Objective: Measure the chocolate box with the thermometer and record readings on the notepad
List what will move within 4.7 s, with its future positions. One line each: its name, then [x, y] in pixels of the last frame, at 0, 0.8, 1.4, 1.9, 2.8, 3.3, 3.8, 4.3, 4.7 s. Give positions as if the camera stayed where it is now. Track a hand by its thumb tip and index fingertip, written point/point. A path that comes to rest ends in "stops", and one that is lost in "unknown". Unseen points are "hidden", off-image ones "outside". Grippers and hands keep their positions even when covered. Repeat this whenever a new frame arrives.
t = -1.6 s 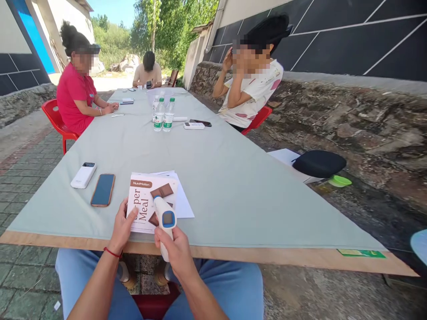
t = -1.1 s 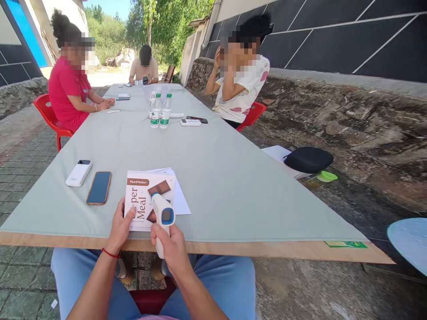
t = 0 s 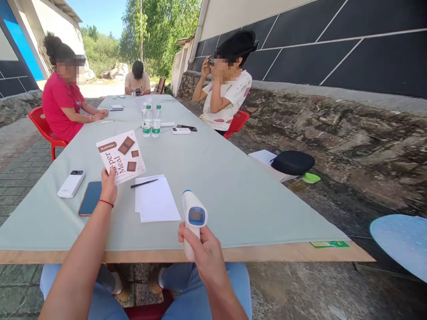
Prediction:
white and brown chocolate box: [121, 157] [127, 166] [134, 166] stops
white and blue infrared thermometer: [193, 220] [185, 196] [191, 199] stops
black pen: [144, 183] [144, 183] [144, 186] [162, 215] [148, 217] [144, 217] [142, 216] [139, 216] [138, 215]
left hand: [112, 166]/[112, 164] [123, 185]/[115, 179] [143, 231]/[146, 219] [148, 239]/[148, 225] [152, 242]/[149, 227] stops
right hand: [182, 227]/[181, 230] [188, 203]/[190, 195] [156, 188]/[152, 186] [151, 216]/[149, 216] [151, 222]/[151, 225] stops

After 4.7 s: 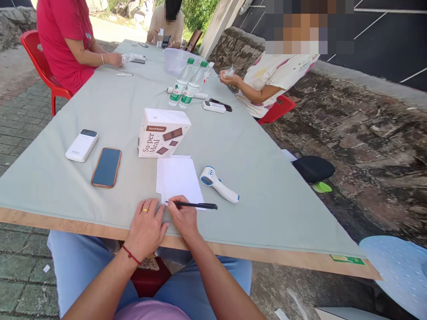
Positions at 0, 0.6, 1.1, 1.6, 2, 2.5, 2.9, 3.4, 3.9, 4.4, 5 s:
white and brown chocolate box: [163, 134] [163, 134] [163, 134] [163, 134] [163, 134] [160, 130] [146, 130] [164, 185] [162, 186] [162, 185] [156, 125]
white and blue infrared thermometer: [218, 184] [218, 184] [218, 184] [218, 184] [218, 184] [208, 176] [227, 175] [208, 213] [181, 201] [178, 201] [368, 184]
black pen: [192, 204] [194, 205] [196, 205] [205, 212] [203, 185] [236, 185] stops
left hand: [166, 221]/[166, 207] [166, 221]/[166, 206] [166, 222]/[166, 206] [166, 221]/[166, 207] [152, 193]/[148, 183] [152, 144]/[140, 129] [135, 137]/[128, 134] [142, 189]/[138, 176] [143, 195]/[136, 178] [143, 194]/[136, 178] [142, 139]/[133, 130]
right hand: [170, 202]/[169, 204] [172, 202]/[170, 204] [171, 202]/[169, 204] [177, 200]/[175, 201] [189, 185]/[185, 182] [210, 185]/[211, 178] [214, 184]/[218, 173] [198, 216]/[187, 213] [171, 204]/[167, 209] [169, 205]/[166, 209] [318, 200]/[264, 195]

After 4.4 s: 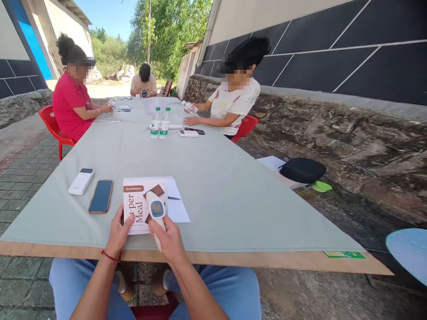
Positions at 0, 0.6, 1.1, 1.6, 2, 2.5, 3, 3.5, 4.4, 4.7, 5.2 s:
white and brown chocolate box: [143, 204] [136, 161] [142, 160] [142, 164] stops
white and blue infrared thermometer: [156, 215] [213, 183] [193, 186] [193, 197] stops
black pen: [173, 198] [173, 198] [173, 198] [162, 196] [175, 216] [167, 222] stops
left hand: [134, 216]/[129, 203] [129, 171]/[123, 165] [130, 180]/[124, 171] [159, 241]/[156, 224] [160, 241]/[155, 226] stops
right hand: [150, 219]/[151, 225] [198, 195]/[186, 197] [188, 196]/[187, 188] [176, 198]/[174, 197] [163, 216]/[163, 217] [161, 223]/[161, 226] stops

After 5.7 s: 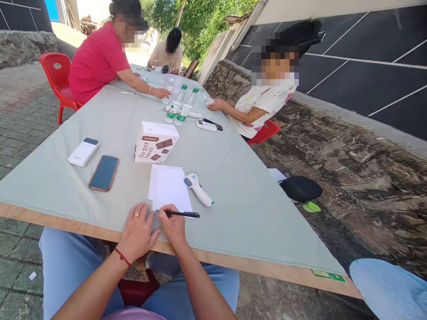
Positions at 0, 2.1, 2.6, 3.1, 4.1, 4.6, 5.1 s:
white and brown chocolate box: [156, 143] [156, 143] [156, 143] [154, 153] [151, 172] stops
white and blue infrared thermometer: [198, 190] [192, 187] [186, 176] [179, 161] [167, 186] [167, 185] [171, 189]
black pen: [177, 212] [185, 190] stops
right hand: [162, 211]/[160, 213] [194, 194]/[199, 187] unknown

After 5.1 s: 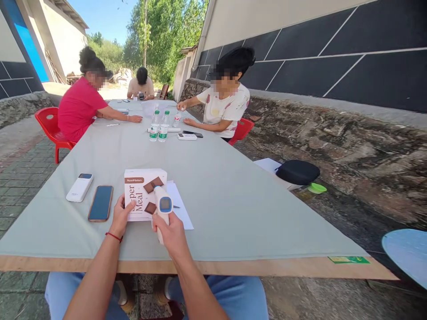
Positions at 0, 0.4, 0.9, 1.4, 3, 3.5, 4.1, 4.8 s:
white and brown chocolate box: [144, 194] [143, 194] [143, 193] [143, 193] hidden [140, 160] stops
white and blue infrared thermometer: [163, 209] [167, 208] [158, 203] [162, 205] [211, 207] stops
black pen: [176, 207] [176, 207] [176, 207] [176, 207] [176, 207] [181, 174] [173, 174] [171, 176]
right hand: [154, 214]/[153, 216] [158, 212]/[158, 219] [150, 207]/[152, 214] [154, 209]/[156, 218] [177, 206]/[175, 203] [174, 189]/[174, 192] [161, 184]/[160, 186] [163, 186]/[163, 188]

